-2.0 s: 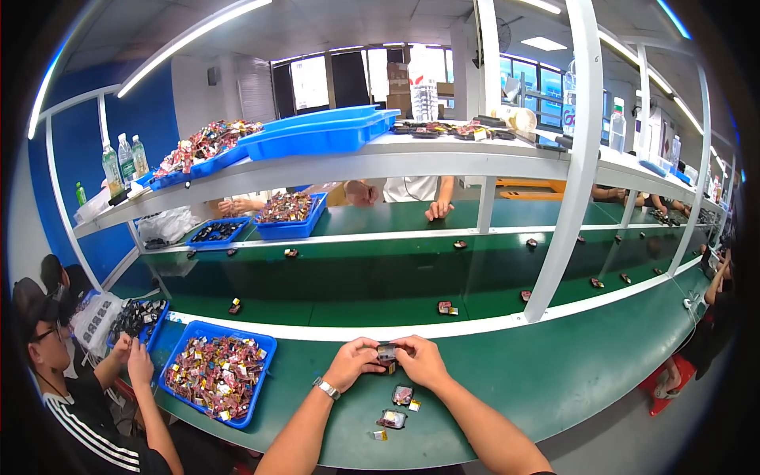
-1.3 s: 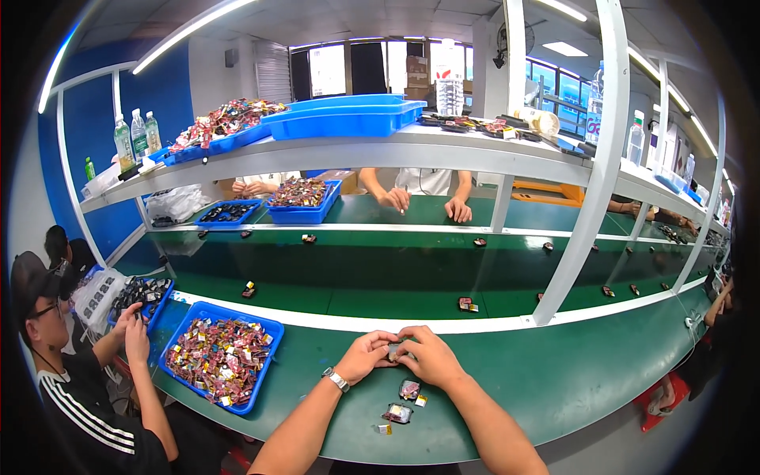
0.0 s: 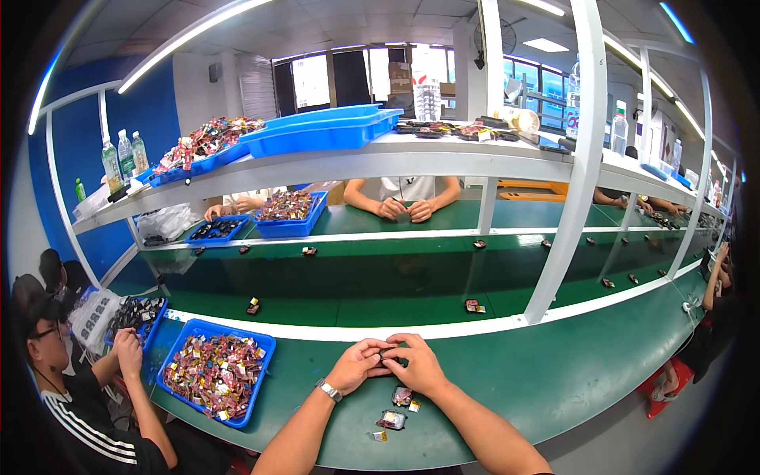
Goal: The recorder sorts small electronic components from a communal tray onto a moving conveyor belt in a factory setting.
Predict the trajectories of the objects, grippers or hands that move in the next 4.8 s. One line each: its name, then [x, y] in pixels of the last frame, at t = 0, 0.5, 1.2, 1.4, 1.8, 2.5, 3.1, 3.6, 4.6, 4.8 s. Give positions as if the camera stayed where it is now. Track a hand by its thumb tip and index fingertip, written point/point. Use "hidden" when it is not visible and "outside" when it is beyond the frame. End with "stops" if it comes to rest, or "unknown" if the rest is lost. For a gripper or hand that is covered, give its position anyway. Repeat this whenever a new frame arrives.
black casing with red circuit board and battery: [387, 357] [386, 356] [386, 353] [384, 354] [382, 354] [380, 353] [377, 354] [408, 309] [443, 310] [443, 310]
black casing with red circuit board and battery: [253, 308] [253, 308] [253, 308] [253, 308] [253, 308] [253, 308] [253, 308] [253, 308] [272, 313] [367, 351]
right hand: [388, 362]/[386, 357] [386, 361]/[382, 354] [388, 355]/[385, 350] [386, 356]/[385, 349] [387, 354]/[384, 348] [386, 354]/[384, 348] [380, 363]/[380, 345] [405, 312]/[413, 297] [358, 318]/[360, 292] [414, 353]/[415, 326]

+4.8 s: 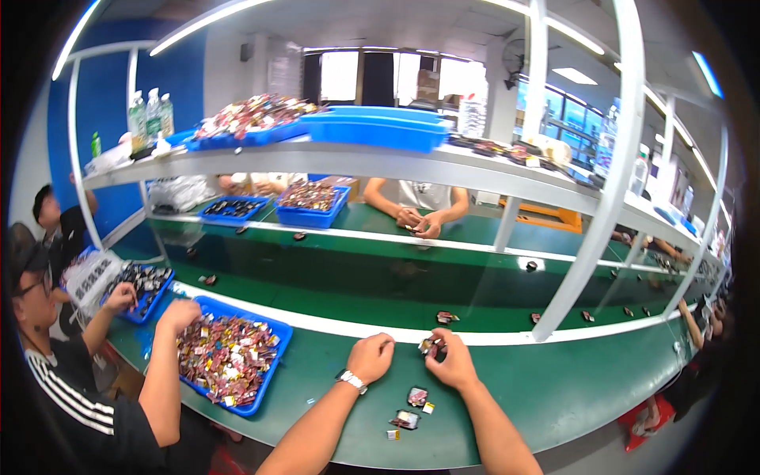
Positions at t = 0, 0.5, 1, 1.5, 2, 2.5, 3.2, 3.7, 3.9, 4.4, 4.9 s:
black casing with red circuit board and battery: [430, 347] [417, 357] [416, 351] [415, 350] [416, 354] [418, 355] [417, 354] [419, 352] [416, 353] stops
left hand: [389, 345]/[392, 343] [389, 349]/[398, 352] [393, 352]/[395, 339] [394, 355]/[401, 342] [396, 360]/[403, 345] [394, 355]/[402, 345] stops
right hand: [429, 357]/[433, 331] [409, 366]/[406, 344] [409, 357]/[407, 341] [408, 359]/[408, 353] [408, 359]/[406, 355] [404, 361]/[403, 357] [397, 364]/[394, 354] [399, 362]/[396, 352] [401, 362]/[397, 351] [406, 356]/[406, 350] [404, 358]/[404, 352]

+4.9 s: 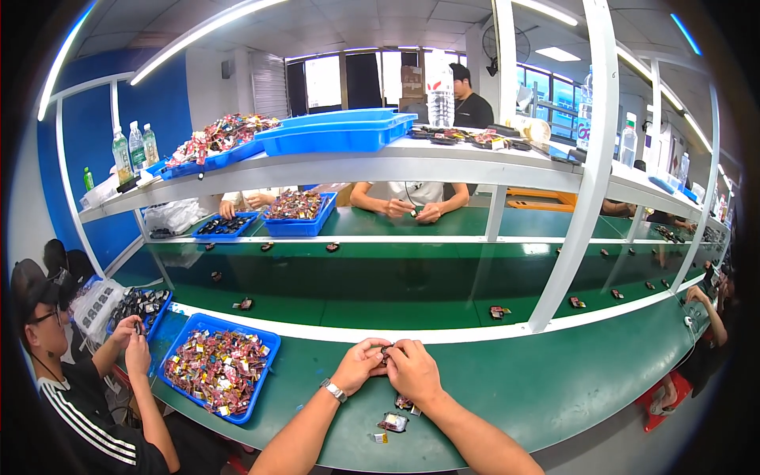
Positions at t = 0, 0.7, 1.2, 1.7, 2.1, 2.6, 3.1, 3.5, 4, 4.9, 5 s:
black casing with red circuit board and battery: [386, 355] [386, 355] [387, 355] [387, 347] [423, 306] [440, 308] stops
black casing with red circuit board and battery: [404, 403] [404, 403] [404, 403] [404, 403] [404, 403] [404, 404] [400, 378] [397, 361] stops
left hand: [383, 354]/[388, 344] [381, 353]/[387, 344] [383, 354]/[387, 344] [377, 347]/[382, 337] [374, 342]/[379, 342] [379, 349]/[384, 349] [394, 368]/[402, 354] [389, 362]/[397, 348] [392, 365]/[399, 353] stops
right hand: [391, 360]/[390, 354] [390, 358]/[389, 352] [390, 357]/[389, 351] [389, 349]/[389, 337] [427, 315]/[432, 302] [404, 393]/[407, 387] [401, 364]/[402, 359] [403, 372]/[400, 364] [407, 373]/[406, 365] [401, 367]/[399, 363] [401, 366]/[398, 362]

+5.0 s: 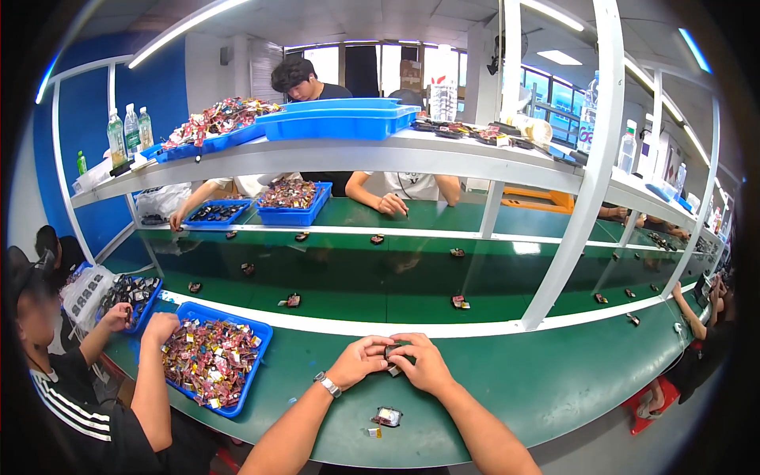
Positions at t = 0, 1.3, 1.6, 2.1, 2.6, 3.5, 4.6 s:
black casing with red circuit board and battery: [392, 354] [390, 355] [390, 354] [391, 351] [389, 351] [387, 354] [440, 305]
left hand: [385, 362]/[392, 344] [380, 355]/[388, 345] [379, 353]/[383, 344] [380, 353]/[384, 343] [381, 350]/[385, 340] [382, 352]/[388, 342] [343, 326]/[346, 332]
right hand: [394, 360]/[392, 356] [391, 362]/[388, 354] [387, 361]/[385, 353] [387, 360]/[384, 351] [392, 354]/[391, 348] [390, 353]/[391, 349] [388, 314]/[398, 297]

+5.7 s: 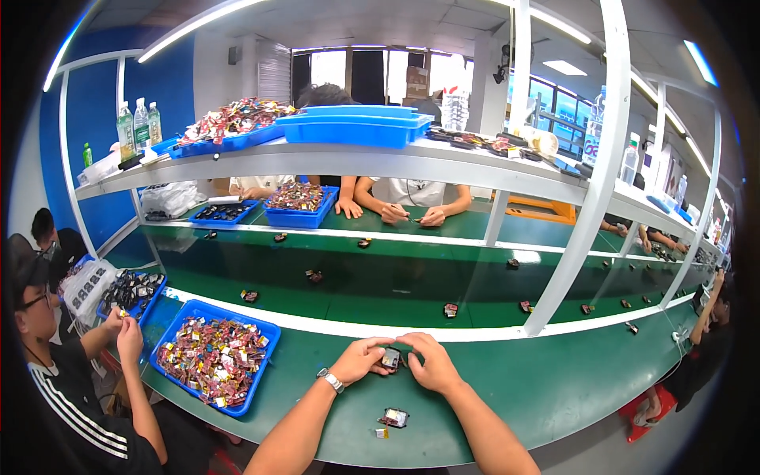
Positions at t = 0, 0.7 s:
black casing with red circuit board and battery: [391, 357] [405, 352]
right hand: [404, 360]/[402, 339] [397, 364]/[395, 359]

